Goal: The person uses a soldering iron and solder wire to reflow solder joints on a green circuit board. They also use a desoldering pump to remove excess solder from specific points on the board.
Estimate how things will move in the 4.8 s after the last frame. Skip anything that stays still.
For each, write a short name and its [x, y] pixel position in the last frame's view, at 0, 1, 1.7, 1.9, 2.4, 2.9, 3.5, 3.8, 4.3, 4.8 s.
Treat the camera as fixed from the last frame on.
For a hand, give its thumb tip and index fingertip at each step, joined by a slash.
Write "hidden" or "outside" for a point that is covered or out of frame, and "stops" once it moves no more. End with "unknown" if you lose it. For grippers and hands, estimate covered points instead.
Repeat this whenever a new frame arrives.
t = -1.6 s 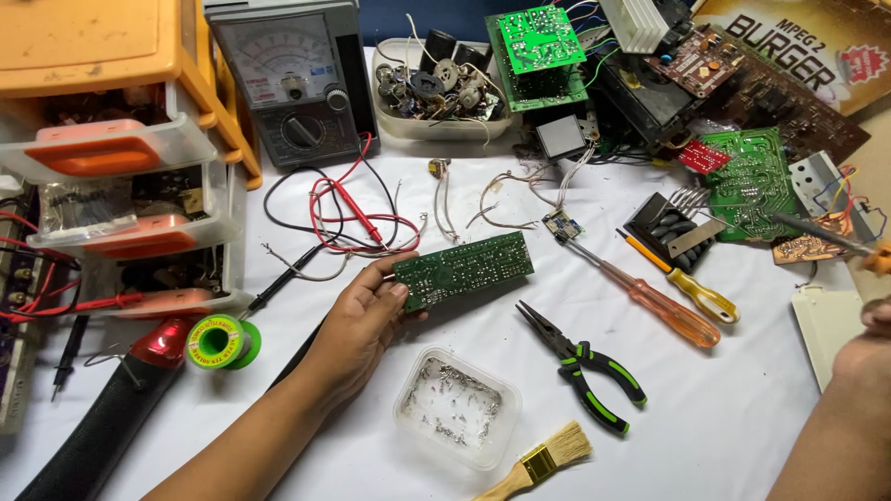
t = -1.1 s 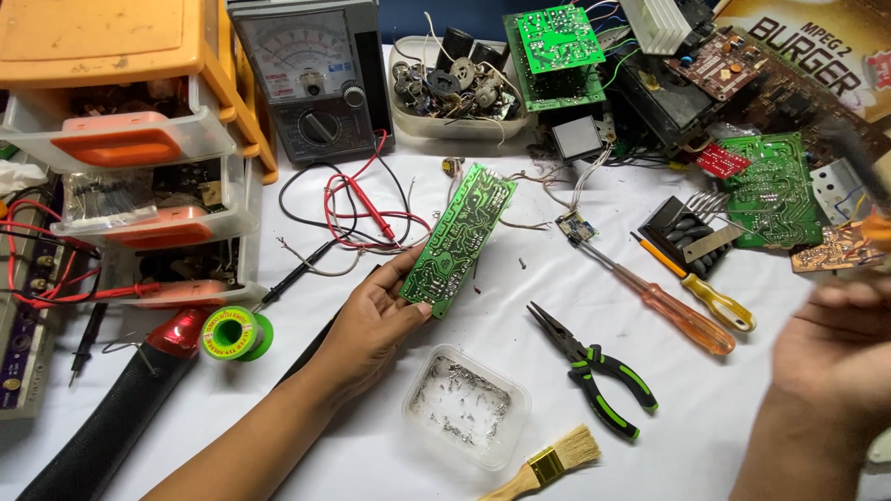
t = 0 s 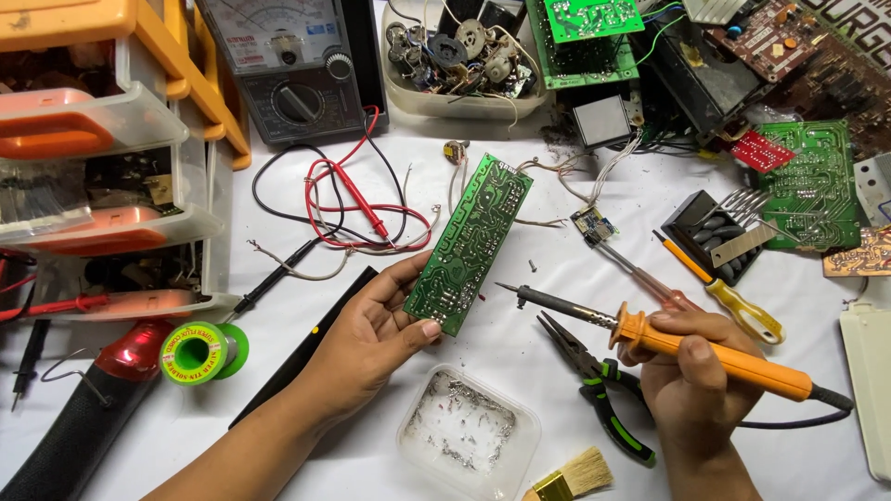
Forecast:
orange-handled soldering iron: [657, 340] [628, 345] [624, 354] [625, 351] [629, 350] [626, 348] [625, 353] [616, 352] [616, 352] [630, 353]
right hand: [687, 343]/[663, 325] [657, 342]/[629, 332] [656, 351]/[627, 341] [658, 345]/[625, 339] [664, 348]/[631, 339] [658, 350]/[629, 339] [660, 353]/[630, 345] [651, 353]/[621, 344] [652, 357]/[624, 345] [666, 359]/[635, 349]

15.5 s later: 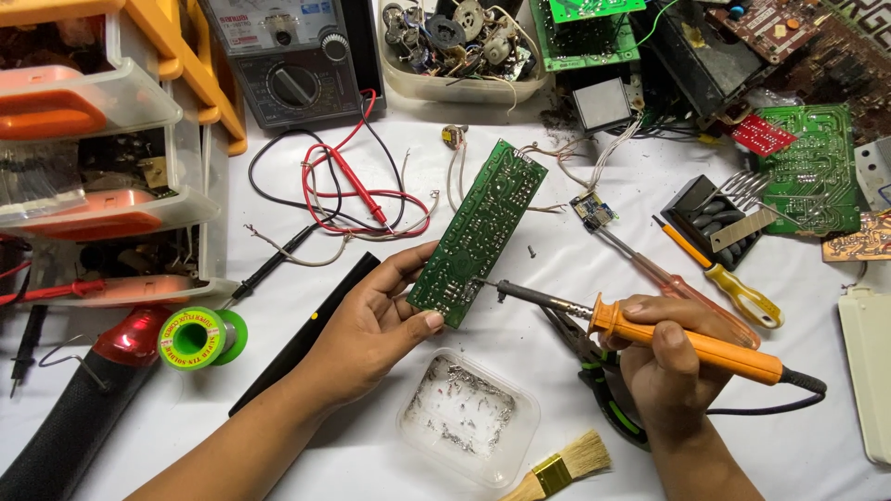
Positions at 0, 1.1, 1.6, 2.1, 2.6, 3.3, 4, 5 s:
orange-handled soldering iron: [628, 326] [630, 332] [628, 330] [646, 327] [657, 316] [671, 315] [699, 303] [642, 341]
right hand: [666, 326]/[636, 321] [667, 330]/[636, 326] [664, 330]/[635, 324] [683, 330]/[653, 322] [695, 317]/[661, 308] [713, 318]/[680, 310] [744, 305]/[708, 301] [677, 341]/[641, 331]

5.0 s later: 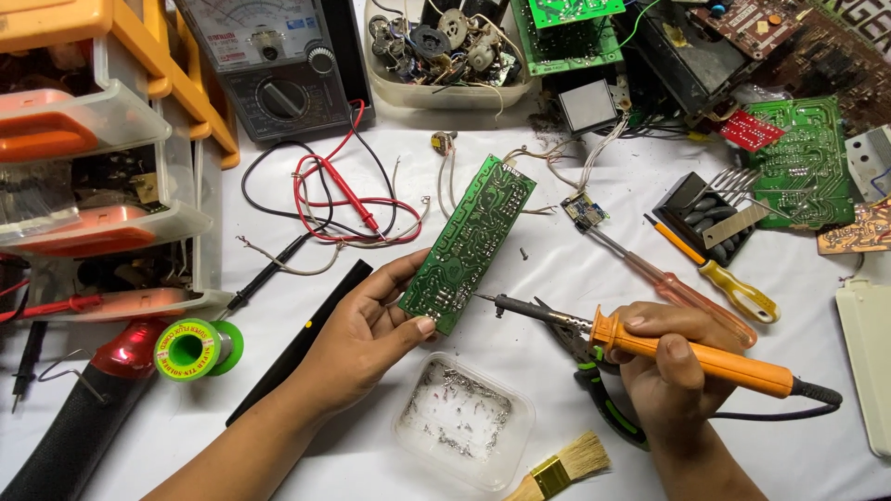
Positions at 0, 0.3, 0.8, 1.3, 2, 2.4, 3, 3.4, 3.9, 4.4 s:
orange-handled soldering iron: [632, 340] [621, 341] [618, 340] [619, 337] [624, 337] [613, 335] [613, 336] [615, 338] [631, 334] [617, 336]
right hand: [667, 339]/[632, 330] [656, 340]/[624, 334] [655, 340]/[624, 334] [656, 336]/[627, 330] [661, 338]/[628, 331] [647, 337]/[620, 327] [647, 337]/[619, 329] [650, 338]/[621, 330] [665, 334]/[635, 329] [652, 337]/[623, 329]

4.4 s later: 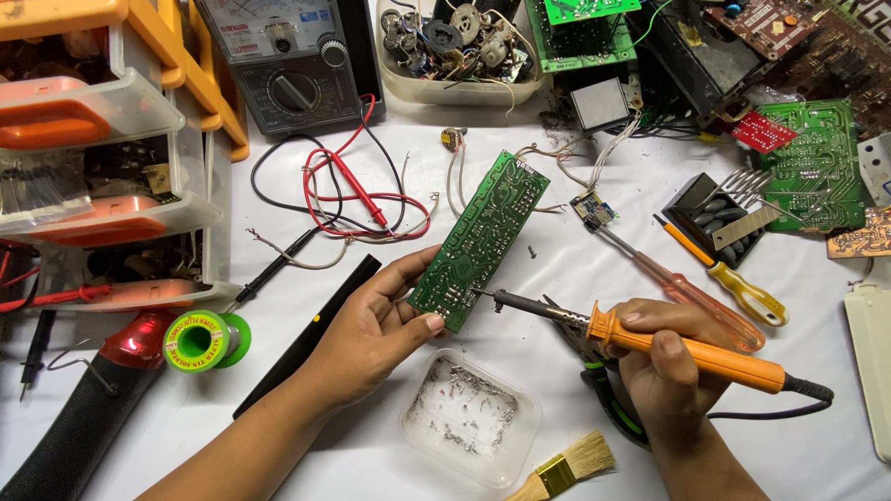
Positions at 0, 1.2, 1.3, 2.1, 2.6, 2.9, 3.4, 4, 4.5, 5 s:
orange-handled soldering iron: [626, 335] [638, 330] [634, 330] [641, 331] [782, 324] outside outside outside [888, 219] outside
right hand: [663, 338]/[632, 329] [676, 330]/[643, 324] [671, 331]/[639, 327] [678, 330]/[645, 327] [849, 334]/[803, 326] outside outside outside outside outside

